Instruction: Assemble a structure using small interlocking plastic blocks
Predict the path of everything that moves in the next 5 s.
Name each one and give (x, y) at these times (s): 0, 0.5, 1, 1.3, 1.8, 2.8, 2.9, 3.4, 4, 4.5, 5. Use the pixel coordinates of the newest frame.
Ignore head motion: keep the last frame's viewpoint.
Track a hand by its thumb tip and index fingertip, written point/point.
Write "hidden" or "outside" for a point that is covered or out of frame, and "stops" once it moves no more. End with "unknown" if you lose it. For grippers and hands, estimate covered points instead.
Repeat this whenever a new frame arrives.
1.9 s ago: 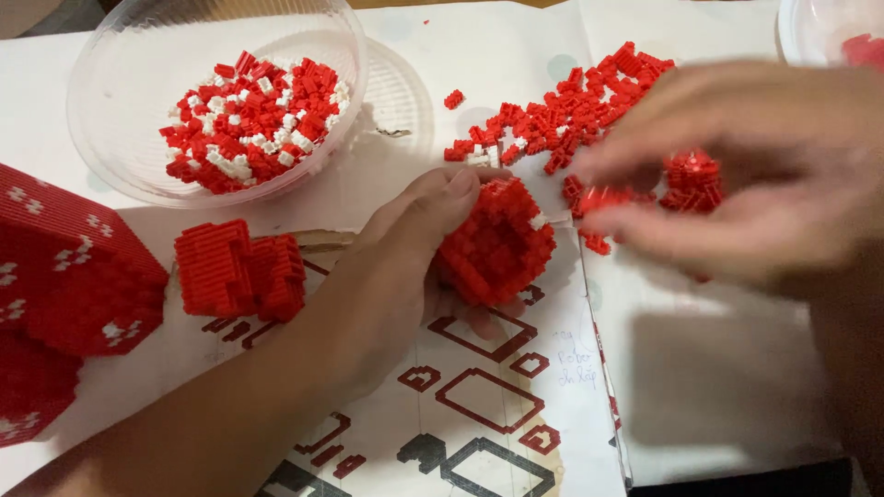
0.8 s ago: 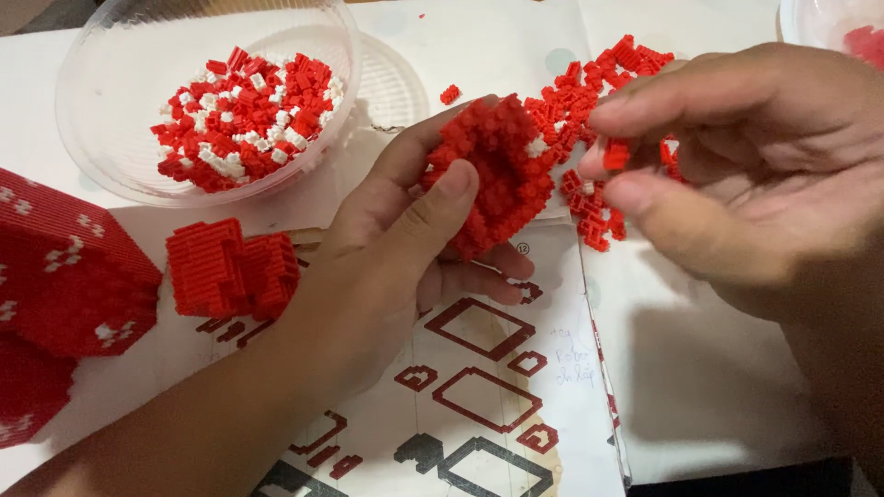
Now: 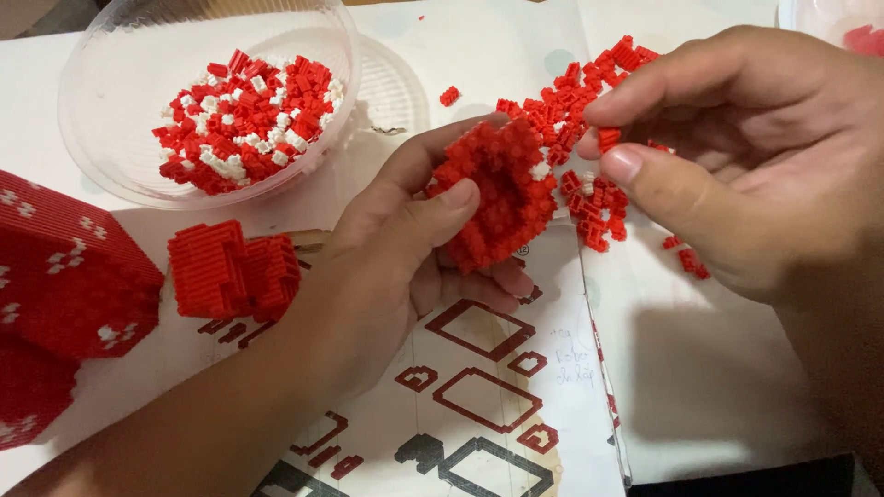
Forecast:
hollow red block assembly with one white block: (495, 193) (519, 241) (521, 228) (494, 207) (500, 249) (474, 237) (476, 241) (480, 244) (489, 261) stops
small red block: (609, 138) (599, 124) (601, 164) (598, 152) (570, 173) (566, 187) (568, 190) (570, 197) (572, 225) (572, 230) (567, 233)
left hand: (471, 192)/(496, 133) (477, 252)/(536, 178) (510, 236)/(512, 190) (455, 180)/(490, 150) (484, 214)/(517, 181) (478, 206)/(488, 178) (480, 207)/(491, 180) (483, 211)/(499, 182) (498, 234)/(518, 208) (498, 234)/(522, 208) (500, 235)/(528, 209)
right hand: (599, 150)/(608, 102) (593, 131)/(602, 79) (596, 180)/(603, 133) (598, 178)/(581, 122) (580, 181)/(563, 142) (574, 194)/(552, 156) (575, 193)/(560, 165) (584, 204)/(556, 166) (580, 234)/(560, 207) (585, 236)/(568, 208) (580, 239)/(564, 214)

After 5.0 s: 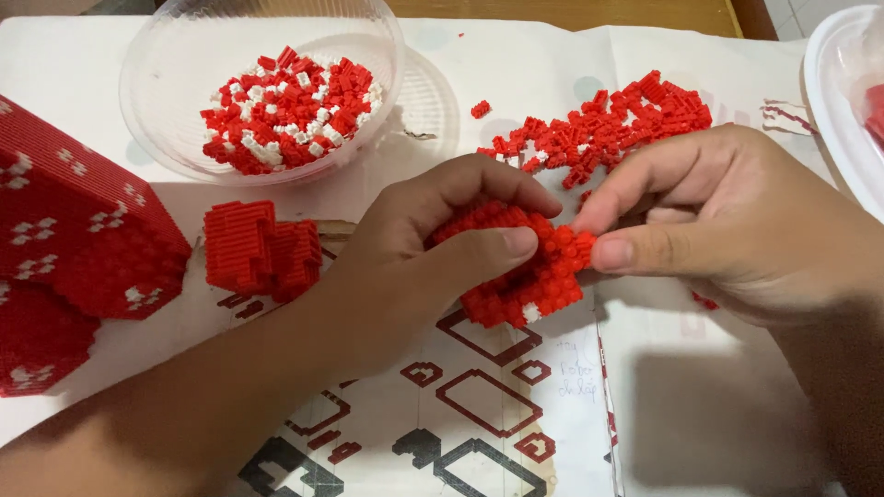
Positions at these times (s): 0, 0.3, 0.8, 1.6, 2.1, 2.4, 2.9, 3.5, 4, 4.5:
small red block: (584, 247) (584, 247) (585, 250) (585, 251) (586, 251) (583, 252) (581, 247) (581, 248) (588, 265) (582, 260)
left hand: (523, 236)/(551, 216) (524, 235)/(552, 218) (526, 238)/(553, 218) (528, 240)/(555, 220) (532, 239)/(557, 218) (533, 238)/(555, 218) (530, 238)/(550, 218) (529, 238)/(550, 221) (537, 254)/(559, 226) (533, 251)/(556, 225)
right hand: (596, 254)/(582, 229) (592, 250)/(582, 229) (594, 254)/(580, 229) (595, 249)/(580, 234) (594, 251)/(582, 235) (593, 256)/(579, 229) (584, 256)/(574, 235) (591, 278)/(583, 236) (592, 283)/(576, 254) (588, 276)/(579, 254)

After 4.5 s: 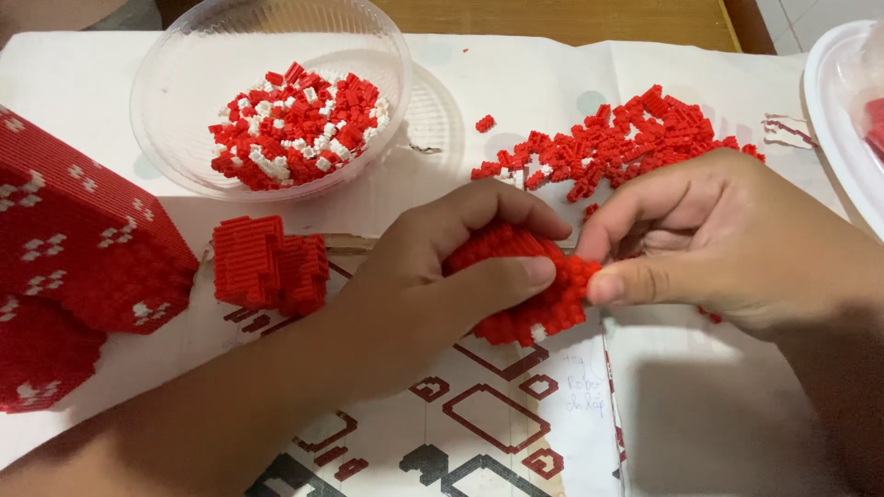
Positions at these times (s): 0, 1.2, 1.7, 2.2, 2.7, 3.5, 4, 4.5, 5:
hollow red block assembly with one white block: (519, 282) (524, 288) (527, 290) (526, 299) (521, 298) (520, 276) (516, 276) (523, 297) (520, 293)
small red block: (588, 273) (591, 273) (600, 269) (602, 285) (590, 280) (584, 248) (580, 247) (583, 260) (581, 269)
left hand: (543, 268)/(564, 241) (540, 260)/(564, 241) (512, 224)/(554, 239) (500, 199)/(558, 252) (506, 204)/(556, 249) (536, 255)/(550, 228) (478, 186)/(545, 228) (548, 294)/(560, 264) (563, 333)/(550, 276)
right hand: (594, 290)/(585, 268) (599, 277)/(591, 275) (613, 282)/(598, 289) (629, 280)/(590, 304) (595, 285)/(600, 298) (580, 272)/(587, 271) (590, 249)/(583, 257) (589, 262)/(581, 263) (591, 269)/(577, 264)

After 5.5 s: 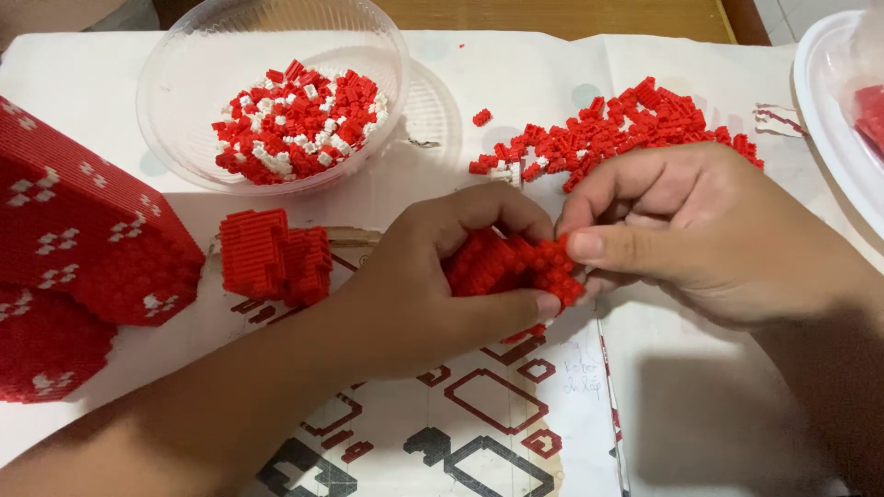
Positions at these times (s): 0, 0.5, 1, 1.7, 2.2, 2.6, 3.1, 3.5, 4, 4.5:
hollow red block assembly with one white block: (511, 280) (512, 279) (514, 262) (525, 219) (538, 227) (532, 225) (523, 228) stops
small red block: (564, 246) (560, 236) (614, 158) (617, 141) (603, 171) (607, 198) (586, 218) (578, 224) (574, 217) (570, 219)
left hand: (553, 307)/(548, 257) (555, 302)/(542, 253) (555, 322)/(523, 226) (558, 271)/(546, 157) (531, 218)/(556, 150) (513, 201)/(543, 159) (564, 281)/(534, 174) (567, 285)/(537, 185) (562, 273)/(535, 190) (562, 278)/(530, 190)
right hand: (571, 245)/(568, 243) (566, 236)/(559, 232) (624, 155)/(618, 155) (630, 140)/(609, 123) (614, 169)/(587, 149) (612, 188)/(592, 176) (595, 221)/(584, 188) (589, 223)/(583, 200) (585, 230)/(574, 188) (583, 229)/(573, 195)

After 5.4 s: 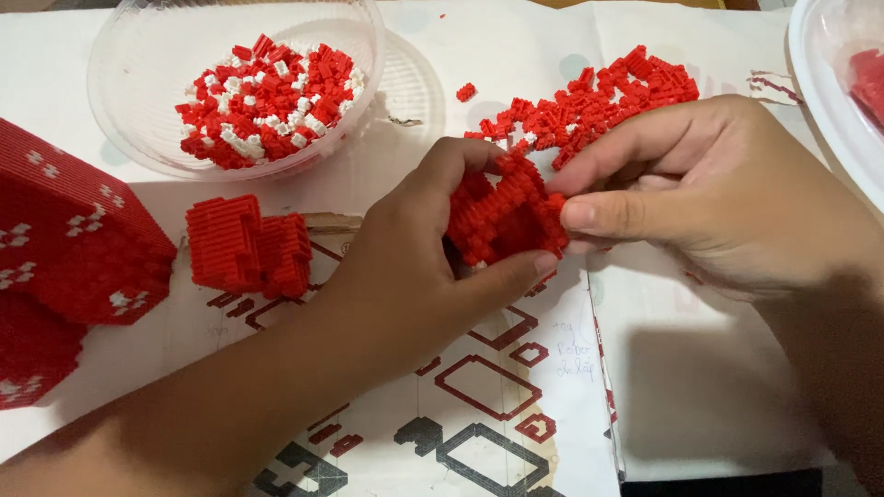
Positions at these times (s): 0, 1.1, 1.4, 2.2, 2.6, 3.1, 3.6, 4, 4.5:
left hand: (552, 266)/(515, 174) (548, 253)/(515, 170) (551, 254)/(520, 180) (560, 303)/(514, 173) (563, 316)/(512, 170) (563, 309)/(513, 174) (487, 182)/(519, 190) stops
right hand: (572, 214)/(557, 185) (565, 216)/(561, 202) (569, 216)/(563, 207) (577, 216)/(570, 210) (577, 220)/(568, 213) (573, 219)/(567, 215) (567, 213)/(567, 213) stops

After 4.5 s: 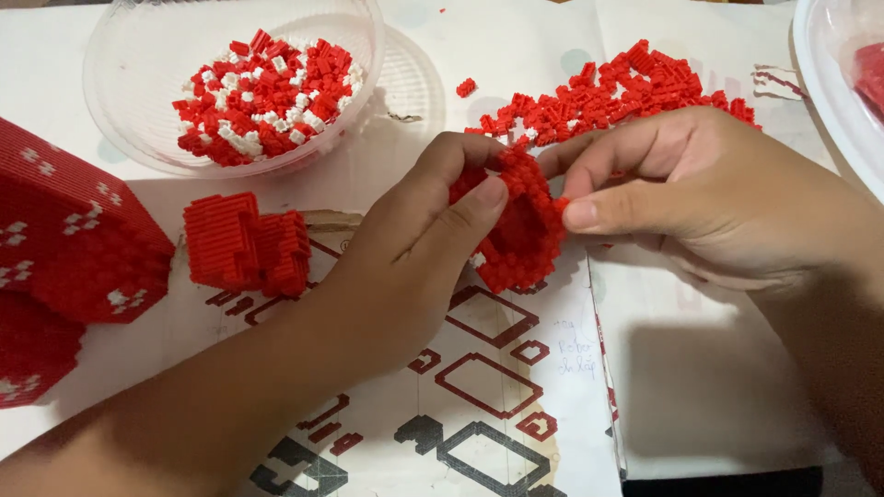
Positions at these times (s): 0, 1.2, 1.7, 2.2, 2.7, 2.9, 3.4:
hollow red block assembly with one white block: (510, 221) (509, 218) (509, 219) (509, 222) (516, 222) (515, 212) (507, 202)
left hand: (492, 181)/(524, 181) (494, 184)/(520, 175) (493, 182)/(520, 173) (491, 179)/(524, 183) (481, 171)/(523, 175) (483, 169)/(518, 177) (461, 151)/(503, 158)
right hand: (571, 216)/(572, 204) (566, 213)/(563, 204) (562, 211)/(560, 201) (564, 210)/(563, 205) (620, 142)/(596, 193) (669, 39)/(653, 90) (614, 194)/(614, 190)

